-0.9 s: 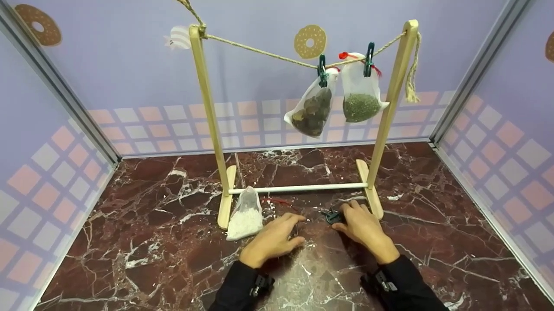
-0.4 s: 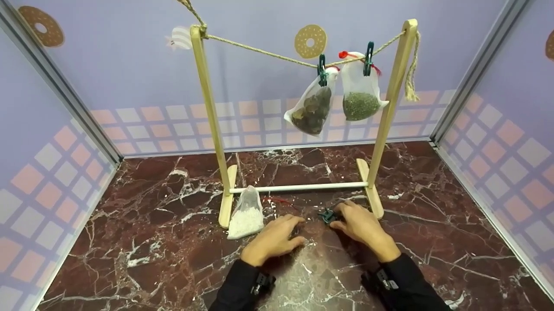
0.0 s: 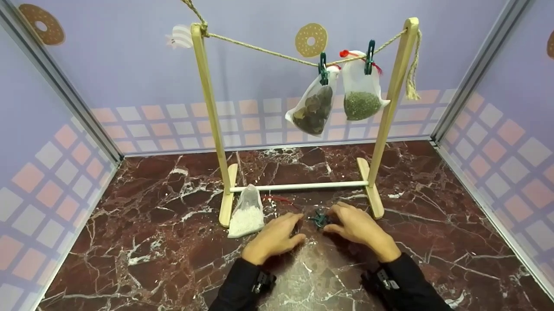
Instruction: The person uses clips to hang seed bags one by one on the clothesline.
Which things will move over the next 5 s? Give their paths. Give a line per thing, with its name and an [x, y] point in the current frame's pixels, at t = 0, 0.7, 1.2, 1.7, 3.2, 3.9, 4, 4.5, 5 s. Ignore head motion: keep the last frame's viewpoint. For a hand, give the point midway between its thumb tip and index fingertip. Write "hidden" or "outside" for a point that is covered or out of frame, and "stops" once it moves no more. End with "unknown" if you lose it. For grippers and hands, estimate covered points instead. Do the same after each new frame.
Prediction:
dark green clip: [319, 220] [309, 236] [311, 229] [310, 226] [288, 207] [241, 193] [237, 193] stops
left hand: [301, 221] [304, 232] [305, 224] [303, 219] [275, 203] [228, 192] [225, 192] stops
right hand: [323, 219] [313, 233] [310, 226] [310, 223] [309, 222] [284, 206] [278, 202] [264, 202] [261, 206]

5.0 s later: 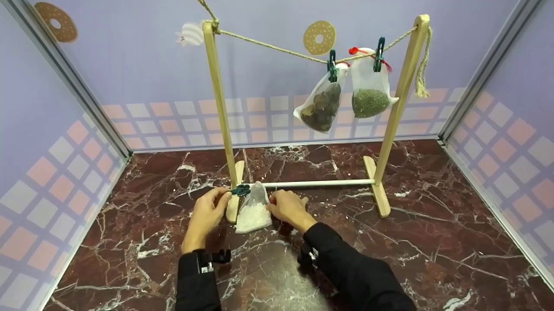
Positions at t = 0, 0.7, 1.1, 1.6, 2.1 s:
dark green clip: [241, 190] [239, 187] [241, 183] [245, 167] [239, 131]
mesh bag of white seeds: [254, 210] [261, 211] [269, 210] [283, 181] [285, 140]
left hand: [229, 190] [227, 188] [229, 182] [230, 166] [223, 131]
right hand: [267, 203] [270, 198] [271, 191] [275, 170] [278, 129]

